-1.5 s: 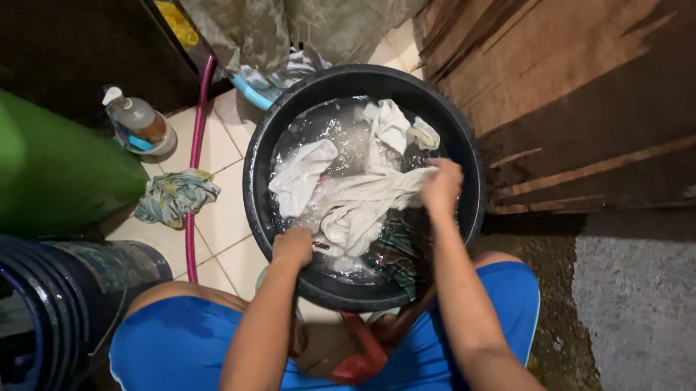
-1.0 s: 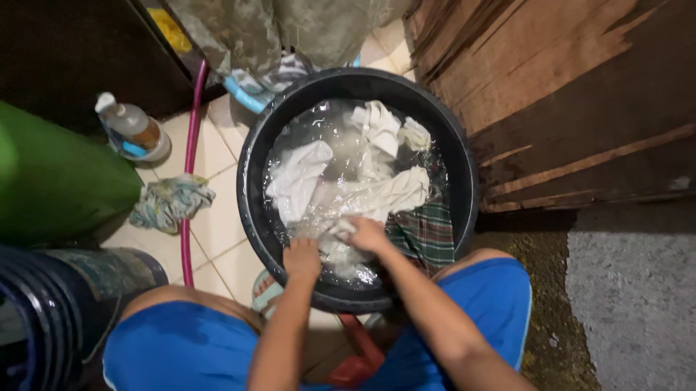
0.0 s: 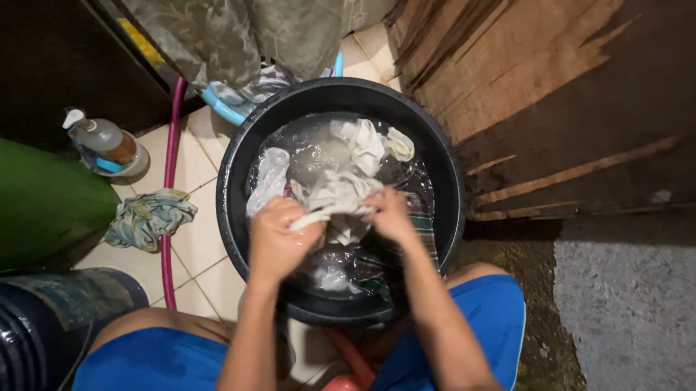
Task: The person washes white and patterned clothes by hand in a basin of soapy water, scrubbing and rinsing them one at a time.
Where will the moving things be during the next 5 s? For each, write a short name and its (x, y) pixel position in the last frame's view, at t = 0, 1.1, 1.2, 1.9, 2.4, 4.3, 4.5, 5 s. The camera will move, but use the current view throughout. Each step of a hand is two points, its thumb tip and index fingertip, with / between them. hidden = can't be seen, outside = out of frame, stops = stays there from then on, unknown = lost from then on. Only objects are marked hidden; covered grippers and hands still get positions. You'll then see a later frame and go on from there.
large cream garment: (340, 200) (324, 214) (323, 214) (399, 189) (389, 182) (441, 19) (498, 45) (367, 170)
left hand: (320, 221)/(314, 226) (310, 249)/(306, 251) (310, 257)/(306, 254) outside (509, 26)/outside (341, 156)/(327, 124) (329, 144)/(326, 112) (386, 196)/(401, 135)
right hand: (367, 219)/(364, 202) (347, 234)/(348, 226) (345, 237)/(347, 226) (570, 16)/outside (461, 51)/(464, 10) unknown

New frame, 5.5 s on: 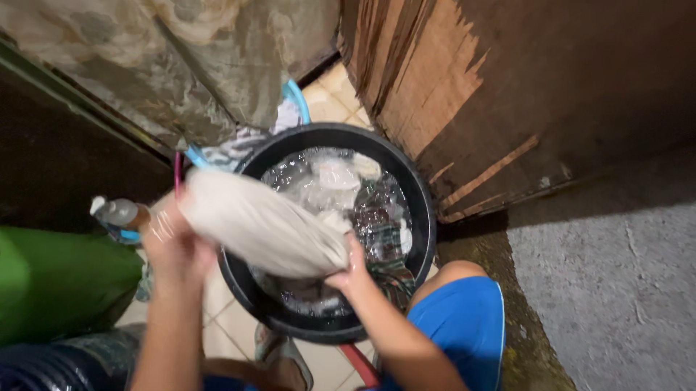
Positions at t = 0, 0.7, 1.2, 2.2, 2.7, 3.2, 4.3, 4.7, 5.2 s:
large cream garment: (266, 226) (316, 244) (299, 212) (310, 243) (319, 254) (322, 278) (270, 268) (271, 232) (213, 67)
left hand: (206, 218)/(212, 193) (259, 213)/(274, 203) (224, 212)/(238, 193) (329, 209)/(335, 214) (335, 217)/(340, 222) (352, 242)/(349, 241) (218, 192)/(260, 199) (225, 227)/(204, 236) (237, 257)/(223, 259)
right hand: (347, 223)/(314, 223) (368, 231)/(336, 227) (355, 191)/(351, 184) (291, 305)/(296, 296) (300, 322)/(300, 304) (288, 345)/(289, 326) (278, 331)/(263, 329) (263, 208)/(258, 188) (207, 33)/(218, 22)

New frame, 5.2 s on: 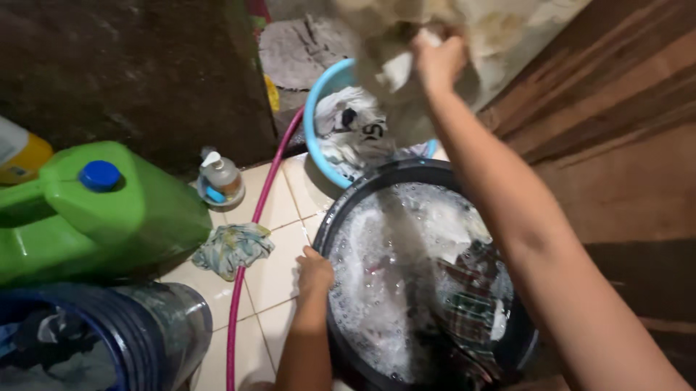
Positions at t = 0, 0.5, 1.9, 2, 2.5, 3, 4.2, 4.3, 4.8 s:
large cream garment: (405, 71) (389, 76) hidden hidden hidden hidden hidden hidden hidden
white garment with dark label: hidden hidden (402, 320) (420, 332) (426, 335) (424, 301) (401, 302) (392, 296) (391, 299)
left hand: (323, 259)/(306, 251) (324, 262)/(309, 254) (369, 327)/(372, 300) (405, 327)/(408, 291) (474, 332)/(460, 315) (400, 300)/(393, 276) (386, 293)/(385, 274) (362, 286)/(358, 270) (373, 313)/(365, 297)
right hand: (422, 38)/(437, 30) (411, 66)/(433, 67) (427, 303)/(435, 302) (427, 309)/(432, 305) (445, 316)/(439, 300) (455, 273)/(448, 274) (428, 293)/(429, 289) (427, 311)/(431, 291) (427, 297)/(441, 301)

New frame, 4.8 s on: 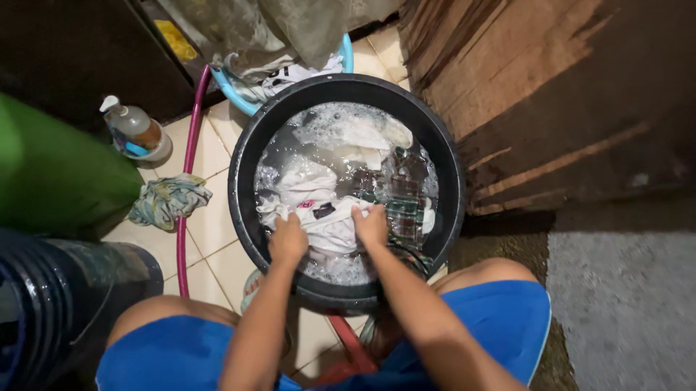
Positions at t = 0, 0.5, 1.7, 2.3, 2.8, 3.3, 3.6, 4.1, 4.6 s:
white garment with dark label: (321, 217) (314, 209) (315, 217) (317, 204) (345, 199) (342, 200) (338, 211) (332, 204) (330, 208)
left hand: (303, 231)/(294, 219) (299, 234)/(290, 225) (294, 223)/(288, 197) (314, 244)/(304, 228) (324, 182)/(333, 133) (378, 141)/(358, 81) (293, 187)/(292, 183) (320, 186)/(317, 184) (280, 164)/(283, 161)
right hand: (355, 209)/(370, 211) (352, 226)/(356, 225) (333, 235)/(354, 197) (325, 249)/(328, 236) (372, 160)/(370, 141) (368, 155)/(364, 109) (342, 197)/(337, 185) (343, 206)/(329, 178) (350, 209)/(337, 172)

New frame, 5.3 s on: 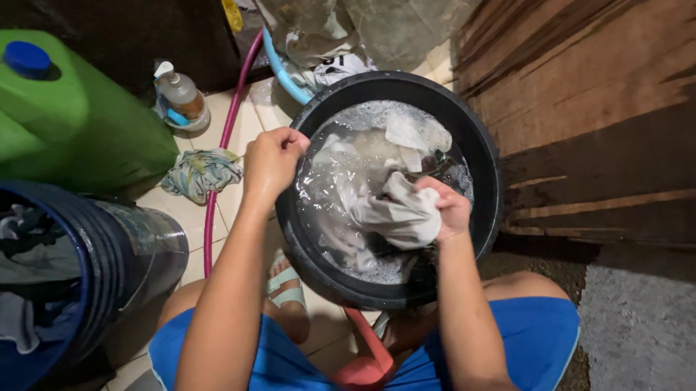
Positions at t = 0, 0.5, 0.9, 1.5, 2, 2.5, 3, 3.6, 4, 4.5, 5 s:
white garment with dark label: (400, 213) (391, 211) (391, 211) (381, 208) (344, 210) (371, 171) (399, 183) (360, 190) (374, 204) (384, 195) (386, 199)
left hand: (300, 142)/(299, 141) (216, 180)/(219, 186) (244, 209)/(254, 212) (261, 204)/(254, 199) (289, 199)/(284, 184) (333, 230)/(325, 162) (346, 176)/(343, 149) (323, 165)/(340, 156) (345, 190)/(363, 175) (371, 182)/(379, 163) (380, 149)/(402, 165)
right hand: (434, 201)/(414, 187) (341, 201)/(331, 206) (258, 210)/(245, 209) (393, 192)/(397, 182) (342, 221)/(353, 206) (405, 148)/(415, 141) (462, 174)/(476, 166) (399, 202)/(380, 197) (415, 196)/(388, 179) (423, 184)/(407, 160) (396, 199)/(406, 191)

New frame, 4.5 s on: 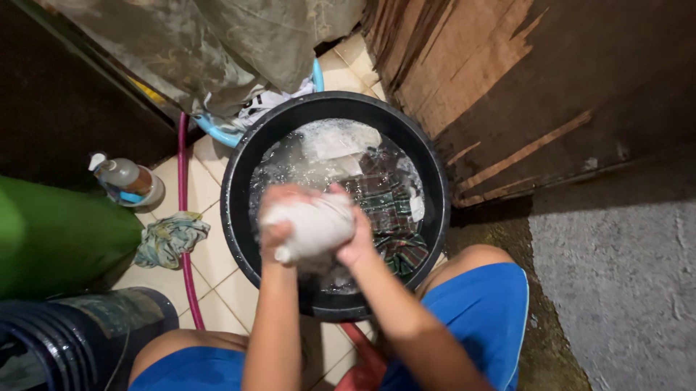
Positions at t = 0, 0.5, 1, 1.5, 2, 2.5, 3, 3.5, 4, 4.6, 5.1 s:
white garment with dark label: (312, 225) (312, 230) (324, 234) (322, 286) (287, 230) (240, 173) (285, 11) (271, 52) hidden hidden hidden
small white cloth: (332, 144) (332, 144) (332, 144) (332, 144) (332, 144) (332, 144) (332, 144) (332, 144) (325, 161) (319, 228) (279, 256)
left hand: (284, 222)/(291, 201) (299, 183)/(327, 189) (339, 210)/(338, 226) (350, 258)/(342, 258) (271, 193)/(288, 211) (236, 226)/(211, 215) (238, 224)/(215, 214) (238, 225)/(217, 217) (237, 224)/(214, 216) (279, 246)/(289, 217) (256, 189)/(273, 188)
right hand: (347, 202)/(329, 184) (297, 237)/(303, 226) (306, 301)/(299, 282) (310, 331)/(306, 325) (290, 255)/(281, 223) (220, 133)/(215, 129) outside (318, 49)/(322, 53) (321, 194)/(320, 188) (330, 265)/(329, 258) (331, 158)/(335, 163)

